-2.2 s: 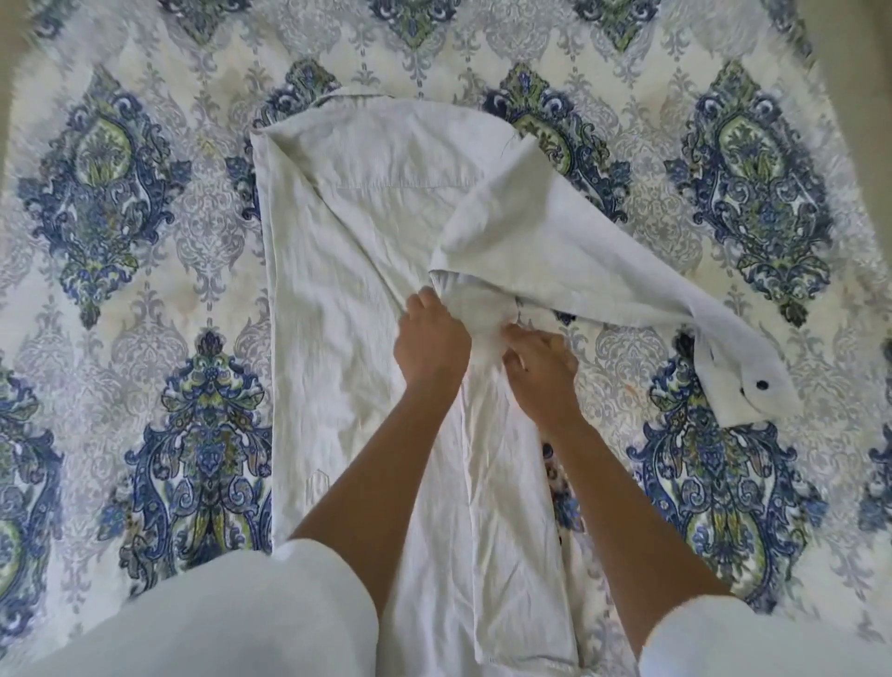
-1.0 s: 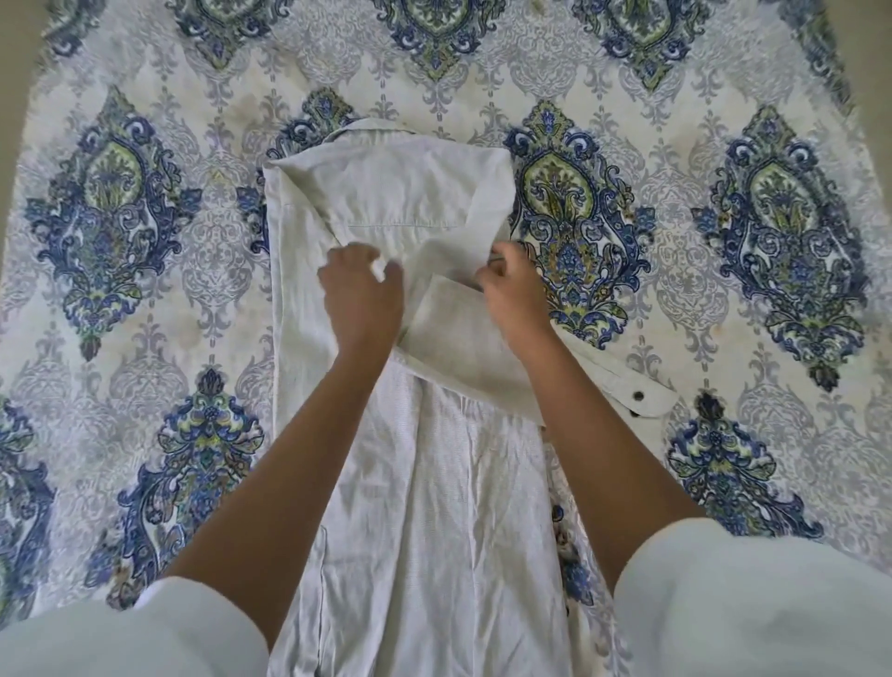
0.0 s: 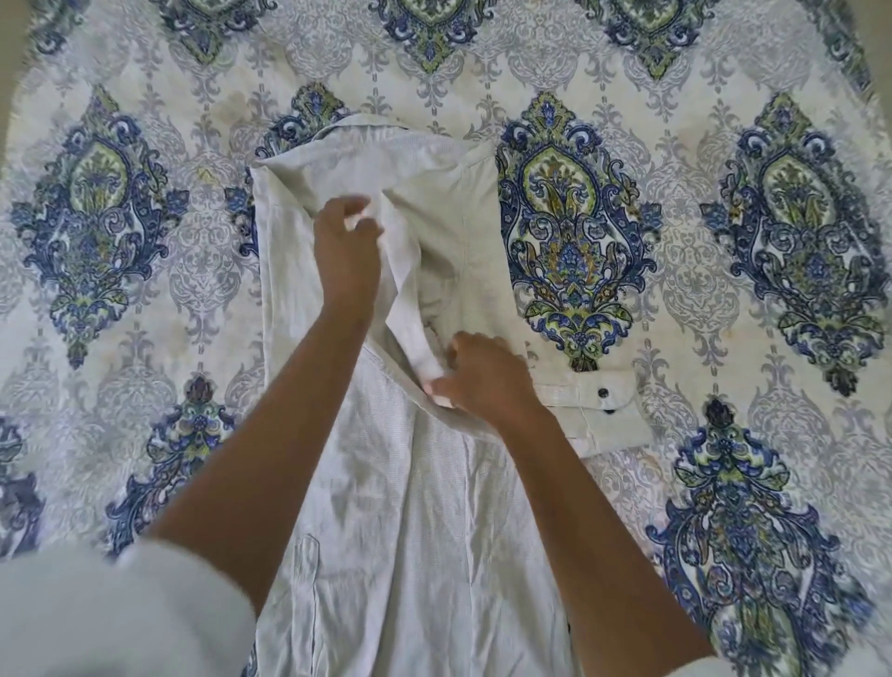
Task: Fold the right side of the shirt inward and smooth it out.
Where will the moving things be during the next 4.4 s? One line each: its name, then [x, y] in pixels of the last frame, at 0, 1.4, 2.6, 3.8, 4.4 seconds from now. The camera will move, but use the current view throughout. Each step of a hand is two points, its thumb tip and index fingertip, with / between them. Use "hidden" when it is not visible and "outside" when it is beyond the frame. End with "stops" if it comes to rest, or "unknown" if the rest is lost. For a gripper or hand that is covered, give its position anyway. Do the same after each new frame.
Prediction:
off-white button-up shirt: [401, 349] [400, 405] [403, 395] [400, 394] [407, 388]
left hand: [364, 228]/[371, 208] [462, 571]/[463, 556] [475, 655]/[473, 639] [420, 465]/[418, 466] [387, 347]/[392, 342]
right hand: [431, 380]/[452, 361] outside/[497, 580] outside [536, 499]/[532, 517] [480, 328]/[485, 322]

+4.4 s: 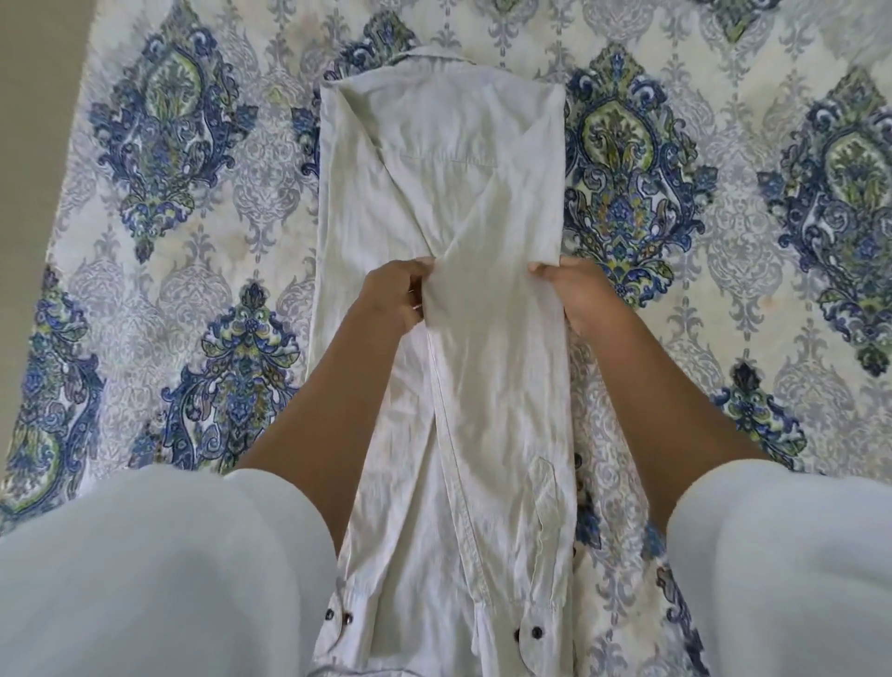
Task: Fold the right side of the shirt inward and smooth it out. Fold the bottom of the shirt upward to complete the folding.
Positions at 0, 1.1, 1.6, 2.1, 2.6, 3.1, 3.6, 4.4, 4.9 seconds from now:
left hand: [434, 274]/[440, 269] [416, 247]/[414, 251] [517, 247]/[506, 197] [464, 244]/[460, 198] [432, 352]/[437, 310] [460, 484]/[474, 437] [291, 513]/[345, 466] [302, 529]/[363, 499] [336, 415]/[352, 433]
right hand: [526, 266]/[529, 264] [535, 112]/[532, 120] [501, 164]/[527, 125] [506, 187]/[511, 150] [499, 299]/[515, 264] [484, 476]/[516, 438] [588, 559]/[579, 505] [576, 560]/[528, 510] [538, 458]/[521, 469]

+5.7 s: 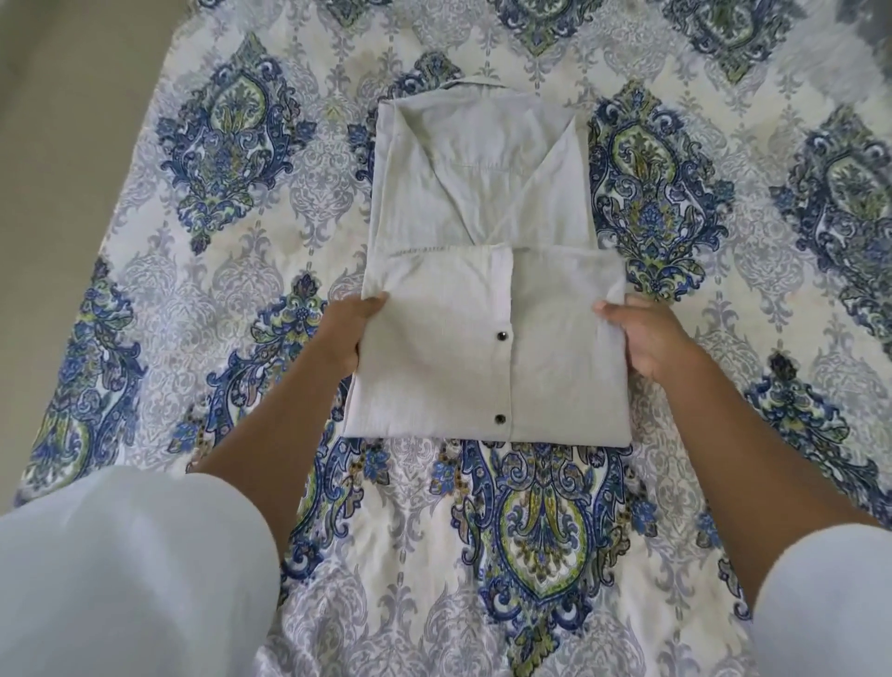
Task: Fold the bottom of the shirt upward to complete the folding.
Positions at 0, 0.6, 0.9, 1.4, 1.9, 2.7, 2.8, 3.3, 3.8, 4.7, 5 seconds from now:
off-white button-up shirt: [488, 272] [481, 265] [484, 260] [484, 260] [484, 260] [488, 158] [488, 159] [483, 155] [483, 146] stops
left hand: [390, 297]/[391, 303] [371, 282]/[366, 295] [418, 273]/[387, 231] [356, 298]/[384, 254] [373, 293]/[422, 268] [403, 137]/[398, 151] [406, 136]/[405, 134] [382, 136]/[377, 129] [473, 182]/[467, 141] [422, 209]/[425, 177] [417, 231]/[422, 194]
right hand: [588, 304]/[588, 299] [579, 269]/[577, 274] [573, 271]/[589, 240] [621, 300]/[606, 262] [599, 298]/[560, 286] [582, 152]/[580, 161] [573, 148]/[571, 147] [578, 144]/[578, 153] [507, 181]/[513, 148] [422, 160]/[423, 118] [390, 159]/[378, 133]

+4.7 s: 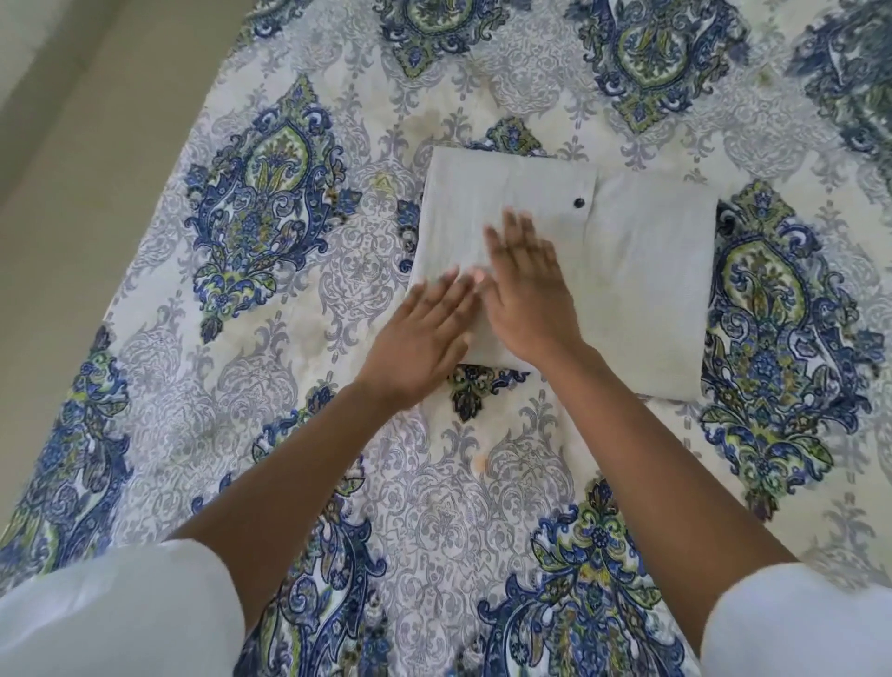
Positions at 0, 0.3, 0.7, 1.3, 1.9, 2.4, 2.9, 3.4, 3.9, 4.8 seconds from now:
off-white button-up shirt: [564, 272] [564, 272] [564, 272] [564, 272] [570, 272] [885, 344] [513, 541] [483, 540] [494, 534] [503, 557]
left hand: [475, 335]/[483, 289] [463, 351]/[476, 304] [486, 322]/[497, 284] [507, 244]/[499, 193] [443, 279]/[436, 262] [633, 414]/[624, 388] [315, 510]/[380, 485] [360, 489]/[340, 452] [333, 492]/[332, 493] [371, 545]/[368, 523]
right hand: [482, 269]/[491, 216] [443, 252]/[433, 216] [554, 233]/[556, 188] [682, 229]/[718, 210] [653, 297]/[659, 290] outside outside/[374, 640] [618, 433]/[613, 378] [608, 397]/[605, 385] [607, 482]/[613, 458]

